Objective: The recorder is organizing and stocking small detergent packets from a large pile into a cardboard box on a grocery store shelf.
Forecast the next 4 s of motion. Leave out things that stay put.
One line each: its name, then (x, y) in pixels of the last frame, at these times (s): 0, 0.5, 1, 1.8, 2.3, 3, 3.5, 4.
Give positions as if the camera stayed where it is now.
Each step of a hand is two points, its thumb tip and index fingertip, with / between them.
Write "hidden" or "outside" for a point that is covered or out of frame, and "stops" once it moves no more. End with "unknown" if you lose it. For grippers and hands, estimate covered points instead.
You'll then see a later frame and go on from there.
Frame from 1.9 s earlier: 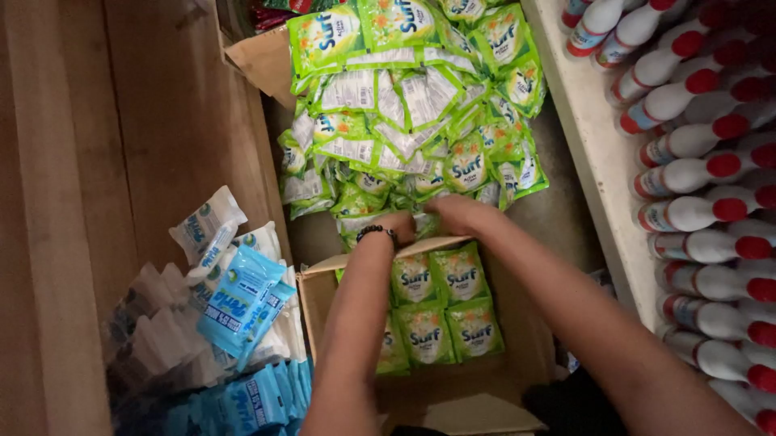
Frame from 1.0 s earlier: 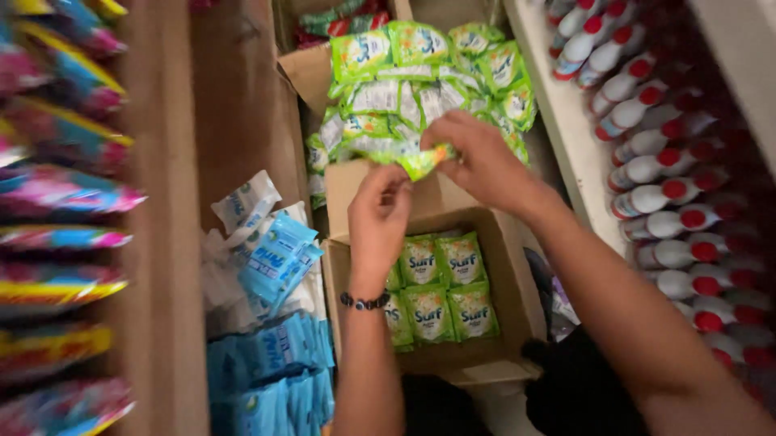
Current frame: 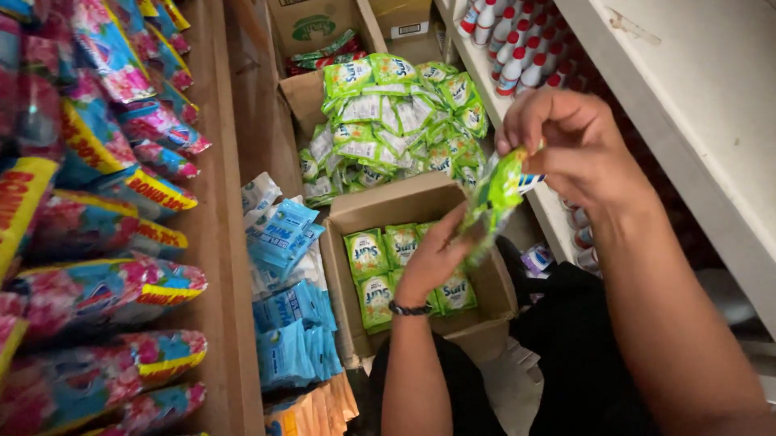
green Surf sachet strip: (497, 196) (419, 208) (419, 221) (427, 185) (396, 196) (380, 213) (417, 185) (415, 193)
left hand: (483, 248)/(478, 200) (393, 203)/(391, 183) (401, 207)/(399, 182) (443, 211)/(429, 189) (408, 213)/(392, 195) (331, 212)/(313, 203) (426, 207)/(410, 189) (357, 196)/(378, 182)
right hand: (528, 170)/(540, 157) (433, 197)/(429, 183) (435, 192)/(420, 189) (448, 145)/(444, 137) (432, 275)/(416, 256) (461, 199)/(461, 208) (446, 162)/(436, 139) (420, 175)/(417, 155)

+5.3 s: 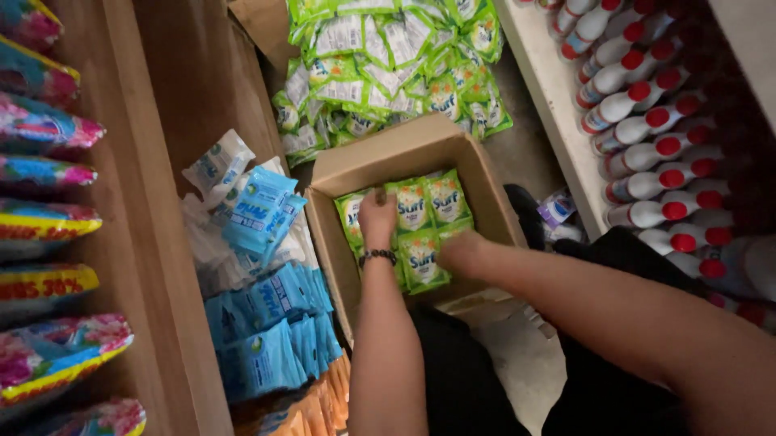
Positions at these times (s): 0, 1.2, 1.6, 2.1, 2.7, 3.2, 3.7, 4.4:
green Surf sachet strip: (416, 236) (425, 270) stops
green Surf sachet strip: (394, 41) (432, 28) (437, 26) (390, 51) (294, 192) hidden hidden outside
left hand: (393, 196)/(382, 194) (375, 76)/(371, 80) (374, 108)/(376, 115) (361, 136)/(364, 131) (320, 171)/(333, 153) (378, 219)/(325, 188) (482, 288)/(454, 191) (490, 254)/(481, 182)
right hand: (451, 265)/(453, 265) (427, 121)/(423, 119) (420, 131)/(446, 76) (389, 127)/(382, 101) (439, 163)/(405, 128) (453, 229)/(439, 198) (558, 243)/(518, 201) (518, 166)/(535, 117)

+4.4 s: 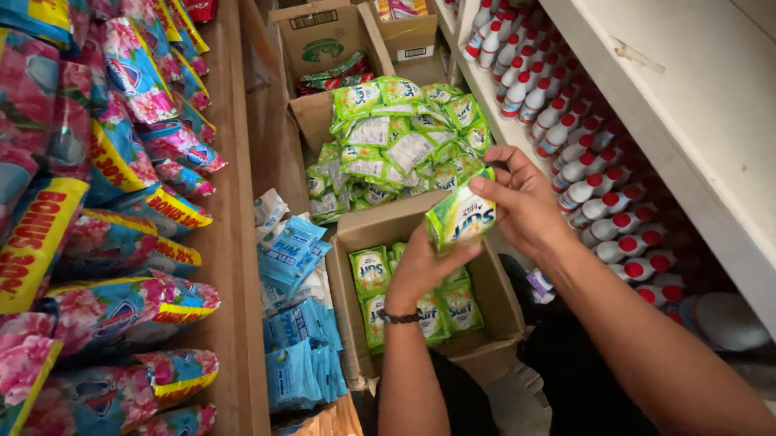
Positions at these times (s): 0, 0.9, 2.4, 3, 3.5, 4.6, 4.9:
green Surf sachet strip: (463, 212) (396, 210) (447, 211) (432, 234) (428, 297) (417, 297) (417, 297)
open cardboard box of green Surf sachets: (427, 288) (427, 288) (427, 288) (427, 288) (427, 288) (413, 306) (409, 311)
left hand: (465, 242)/(459, 201) (403, 210)/(393, 198) (444, 234)/(439, 210) (383, 224)/(418, 230) (405, 260)/(406, 260) (390, 228)/(391, 223) (394, 233)/(384, 224)
right hand: (479, 184)/(486, 159) (445, 285)/(432, 276) (463, 195)/(468, 155) (461, 244)/(450, 221) (476, 349)/(459, 335) (422, 222)/(417, 216) (402, 239)/(407, 227)

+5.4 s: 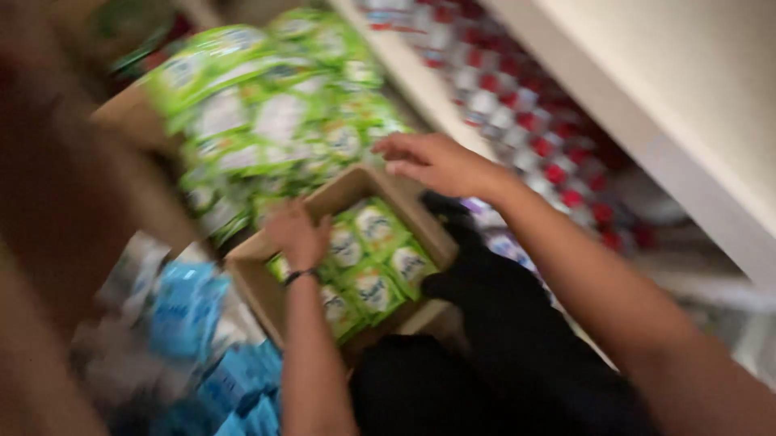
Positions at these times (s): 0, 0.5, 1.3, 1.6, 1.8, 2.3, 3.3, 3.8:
open cardboard box of green Surf sachets: (346, 266) (358, 260) (336, 244) (333, 243) (356, 255) (362, 288) (318, 333) (338, 376)
left hand: (329, 217)/(299, 197) (330, 226)/(293, 197) (312, 219)/(269, 183) (310, 220)/(267, 183) (334, 229)/(293, 194) (358, 388)/(346, 369) outside (277, 267)/(272, 254)
right hand: (392, 180)/(383, 160) (518, 312)/(517, 287) (527, 245)/(521, 223) (520, 239)/(513, 220) (492, 230)/(485, 217) (416, 189)/(413, 142) (352, 214)/(330, 186) (369, 236)/(361, 232)

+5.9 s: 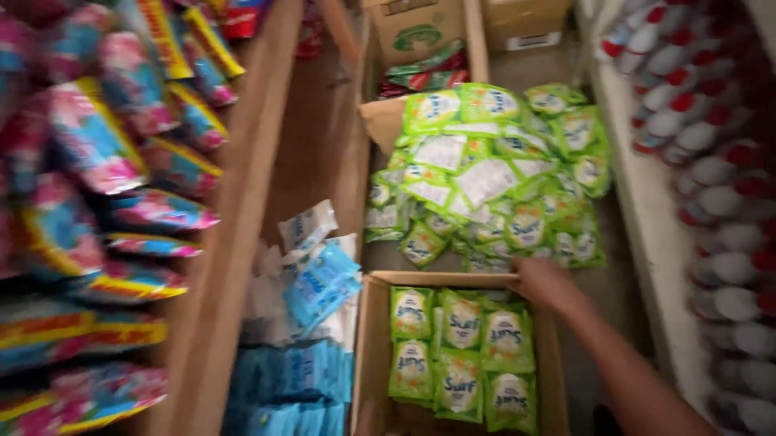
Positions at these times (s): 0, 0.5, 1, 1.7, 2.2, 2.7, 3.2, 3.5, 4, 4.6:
green Surf sachet strip: (439, 151) (439, 151) (447, 127) (504, 122) (530, 247) (581, 372) (755, 387) (673, 300) (596, 289) (648, 340)
open cardboard box of green Surf sachets: (458, 357) (459, 331) (462, 321) (464, 312) (490, 397) stops
left hand: (405, 401)/(396, 366) (448, 162)/(456, 160) (434, 126)/(436, 124) (447, 102)/(441, 120) (474, 139)/(475, 152) (677, 384)/(662, 362) (535, 251)/(526, 168) (556, 218)/(567, 196) (470, 128)/(524, 98) (570, 196)/(566, 143)
right hand: (510, 285)/(516, 274) (512, 264)/(517, 250) (491, 263)/(488, 255) (475, 246)/(481, 233) (563, 167)/(539, 186) (530, 252)/(512, 216) (715, 217)/(707, 127) (761, 218)/(767, 108) (604, 184)/(598, 152) (618, 170)/(615, 154)

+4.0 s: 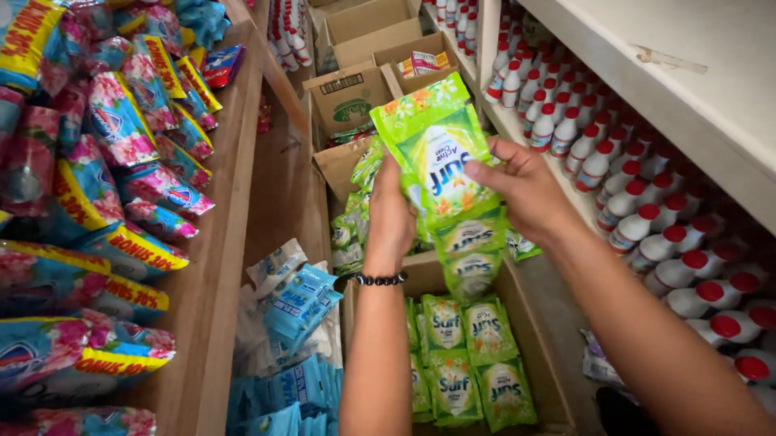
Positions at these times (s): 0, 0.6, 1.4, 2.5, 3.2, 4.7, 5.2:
green Surf sachet strip: (446, 182) (465, 192) (482, 204) (360, 203) (446, 185) (404, 354) (396, 375)
left hand: (387, 150)/(417, 134) (452, 177)/(445, 152) (472, 198)/(465, 167) (306, 158)/(296, 143) (423, 192)/(419, 152) (401, 312)/(394, 308) (390, 265)/(382, 279)
right hand: (469, 167)/(462, 153) (472, 157)/(470, 151) (497, 139)/(493, 138) (445, 280)/(436, 255) (466, 163)/(470, 137) (446, 406)/(429, 404) (434, 376)/(411, 360)

